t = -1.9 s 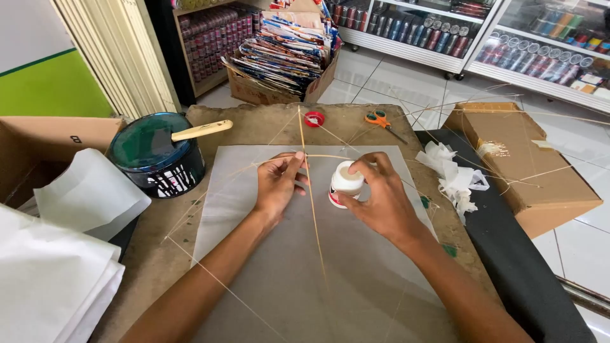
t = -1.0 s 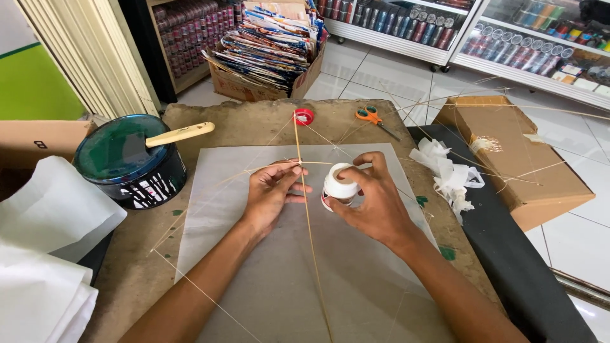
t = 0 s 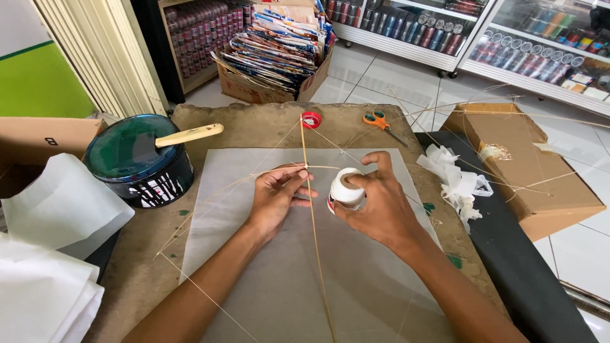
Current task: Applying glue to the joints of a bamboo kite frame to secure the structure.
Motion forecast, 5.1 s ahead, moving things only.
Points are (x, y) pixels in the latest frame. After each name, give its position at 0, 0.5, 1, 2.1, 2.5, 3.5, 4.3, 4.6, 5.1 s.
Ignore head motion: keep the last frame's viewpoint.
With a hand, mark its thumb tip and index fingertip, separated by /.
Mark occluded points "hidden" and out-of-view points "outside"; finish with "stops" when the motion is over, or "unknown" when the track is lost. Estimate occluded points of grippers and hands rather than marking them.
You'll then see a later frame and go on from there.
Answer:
right hand: (333, 208)/(346, 184) (332, 208)/(343, 186) (330, 204)/(344, 182) (338, 205)/(349, 175) (324, 149)/(310, 136) (321, 131)/(298, 115) (323, 130)/(303, 114) (329, 132)/(304, 131) (329, 134)/(304, 136)

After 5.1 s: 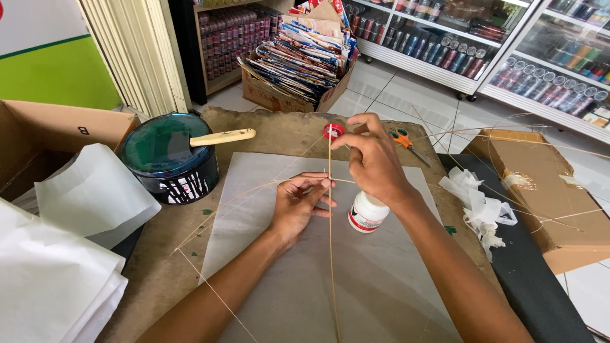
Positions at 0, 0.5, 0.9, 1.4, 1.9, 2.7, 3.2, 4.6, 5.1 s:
right hand: (358, 149)/(333, 148) (356, 159)/(332, 159) (355, 162)/(330, 156) (356, 168)/(330, 155) (356, 162)/(330, 139) (357, 160)/(330, 137) (358, 163)/(330, 140) (357, 175)/(328, 160) (356, 160)/(332, 133)

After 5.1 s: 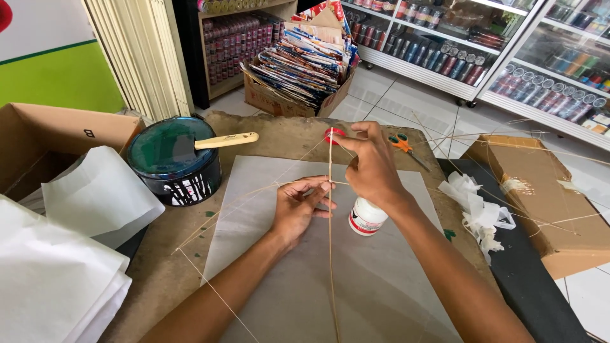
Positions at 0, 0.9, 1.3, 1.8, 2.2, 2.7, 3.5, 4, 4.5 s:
left hand: (329, 184)/(331, 178) (328, 184)/(331, 179) (328, 183)/(330, 178) (328, 184)/(330, 179) (329, 184)/(331, 181) (328, 183)/(329, 179) (326, 182)/(331, 180) (318, 178)/(328, 177) (320, 177)/(329, 175)
right hand: (357, 164)/(334, 138) (354, 177)/(330, 177) (355, 187)/(334, 181) (356, 183)/(329, 170) (354, 186)/(326, 173) (357, 187)/(330, 172) (357, 194)/(332, 188) (372, 186)/(354, 181) (369, 221)/(375, 200)

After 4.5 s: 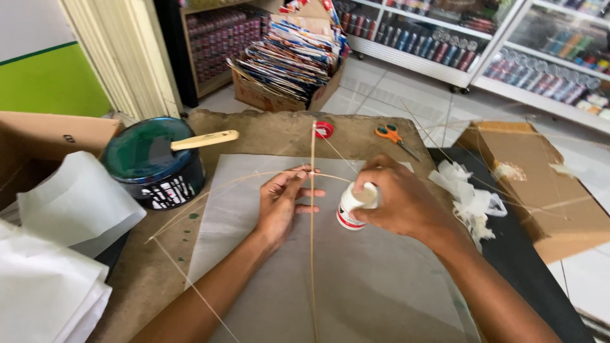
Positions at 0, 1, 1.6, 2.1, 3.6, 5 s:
right hand: (354, 216)/(359, 195) (350, 223)/(358, 206) (351, 199)/(340, 181) (347, 191)/(319, 174) (342, 186)/(317, 159) (343, 216)/(320, 208)

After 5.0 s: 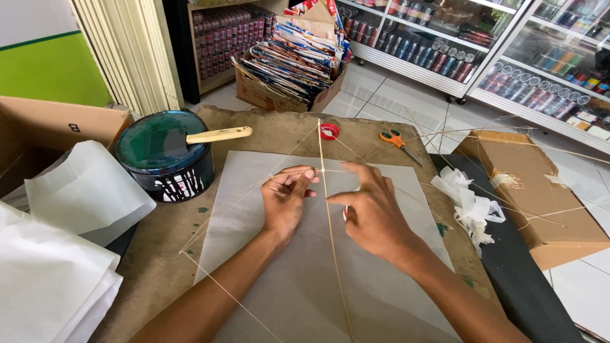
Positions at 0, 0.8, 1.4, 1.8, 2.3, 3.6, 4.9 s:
left hand: (312, 172)/(313, 170) (300, 167)/(308, 165) (302, 167)/(309, 166) (307, 169)/(307, 166) (309, 168)/(307, 171) (310, 170)/(310, 176) (305, 169)/(307, 175)
right hand: (353, 215)/(329, 206) (354, 219)/(366, 207) (354, 212)/(369, 196) (350, 222)/(335, 205) (347, 221)/(322, 204) (347, 234)/(318, 222) (355, 240)/(317, 229)

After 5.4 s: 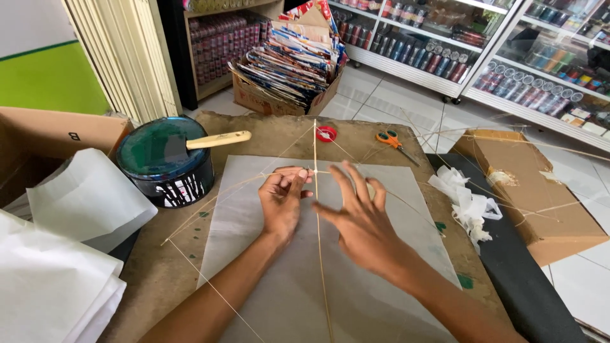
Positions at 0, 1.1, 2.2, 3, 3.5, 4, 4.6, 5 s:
bamboo kite frame with string: (317, 204) (314, 203) (315, 200) (329, 177) (327, 173) (325, 170) (328, 161) (331, 160)
left hand: (304, 169)/(302, 177) (300, 169)/(302, 173) (302, 169)/(298, 170) (322, 184)/(330, 179) (324, 190)/(329, 177) (323, 193)/(327, 173) (337, 222)/(329, 164) (338, 226)/(330, 164)
right hand: (350, 228)/(317, 212) (355, 252)/(311, 233) (319, 266)/(327, 238) (331, 235)/(341, 213) (331, 231)/(338, 208) (354, 213)/(365, 204) (359, 221)/(365, 201) (357, 220)/(364, 204)

